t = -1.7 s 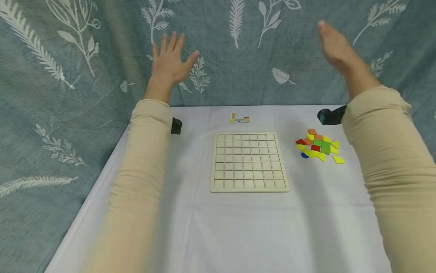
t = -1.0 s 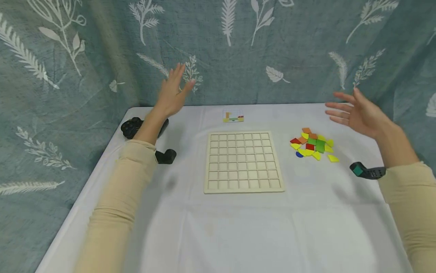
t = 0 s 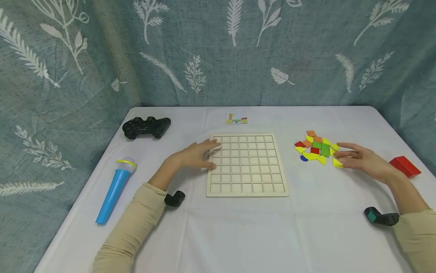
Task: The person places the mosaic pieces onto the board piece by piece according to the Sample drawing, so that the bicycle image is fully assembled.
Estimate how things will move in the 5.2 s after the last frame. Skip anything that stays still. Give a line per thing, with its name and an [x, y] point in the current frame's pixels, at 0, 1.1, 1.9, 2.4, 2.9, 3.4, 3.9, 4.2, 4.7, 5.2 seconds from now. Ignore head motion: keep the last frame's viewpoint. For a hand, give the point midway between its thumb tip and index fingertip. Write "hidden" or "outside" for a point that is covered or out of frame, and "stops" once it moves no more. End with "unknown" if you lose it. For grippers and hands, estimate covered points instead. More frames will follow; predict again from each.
yellow mosaic piece: [337, 163] [337, 163] [334, 156] [314, 150] [289, 147] [276, 146] [257, 149] [248, 149] [241, 149] [237, 149]
right hand: [326, 151] [319, 158] [316, 153] [300, 151] [277, 147] [264, 145] [248, 148] [239, 148] [232, 147] [229, 147]

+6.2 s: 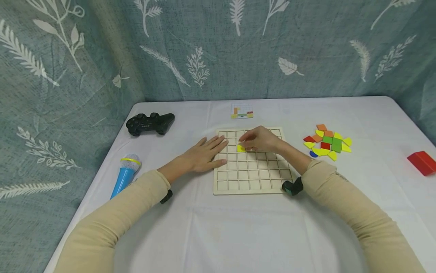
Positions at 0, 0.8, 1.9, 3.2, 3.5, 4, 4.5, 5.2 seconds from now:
orange square mosaic piece: [317, 138] [317, 138] [317, 138] [310, 133] [295, 133] [268, 140] [249, 144] [235, 148]
right hand: [232, 143] [281, 125] [303, 133] [296, 131] [284, 131] [259, 137] [239, 142] [226, 144]

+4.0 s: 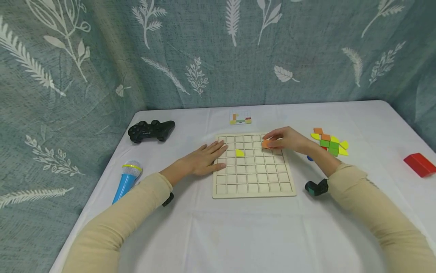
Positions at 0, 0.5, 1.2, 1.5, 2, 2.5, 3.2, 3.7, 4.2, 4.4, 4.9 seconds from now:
orange square mosaic piece: [266, 144] [247, 149] [234, 152] stops
right hand: [256, 142] [238, 146] [225, 149] [224, 150] [222, 147] [235, 141] [288, 126] [313, 123] [313, 130] [312, 132] [310, 135]

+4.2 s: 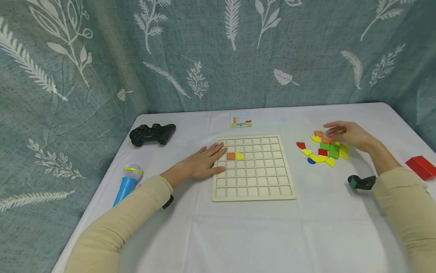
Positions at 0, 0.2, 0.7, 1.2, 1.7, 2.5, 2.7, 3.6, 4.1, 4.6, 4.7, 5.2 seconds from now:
orange square mosaic piece: [326, 140] [326, 140] [327, 139] [328, 134] [314, 138] [282, 151] [272, 153] [242, 163] [235, 163] stops
right hand: [314, 133] [313, 135] [310, 137] [312, 132] [301, 137] [274, 148] [265, 150] [235, 158] [227, 159] [225, 161] stops

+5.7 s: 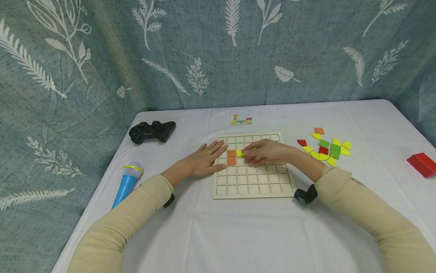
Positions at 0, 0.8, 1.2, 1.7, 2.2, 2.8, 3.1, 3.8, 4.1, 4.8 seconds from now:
orange square mosaic piece: [320, 130] [320, 130] [320, 130] [320, 130] [320, 130] [320, 130] [320, 130] [317, 129] [317, 129] [304, 135]
right hand: [235, 152] [279, 130] [298, 117] [312, 121] [308, 126] [305, 129] [305, 129] [304, 130] [304, 128] [292, 133]

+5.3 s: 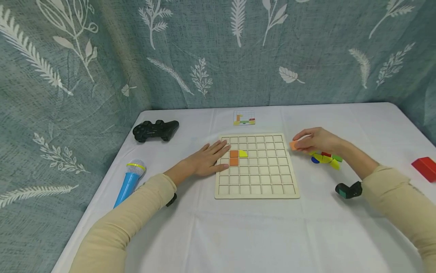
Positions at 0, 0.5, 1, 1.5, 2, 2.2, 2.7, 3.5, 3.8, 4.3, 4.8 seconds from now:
orange square mosaic piece: [294, 145] [282, 153] [268, 163] [252, 168] [242, 169] [239, 169] [236, 168] stops
right hand: [283, 142] [272, 150] [259, 159] [244, 165] [234, 166] [232, 166] [228, 166] [229, 162] [230, 164] [236, 162] [257, 159]

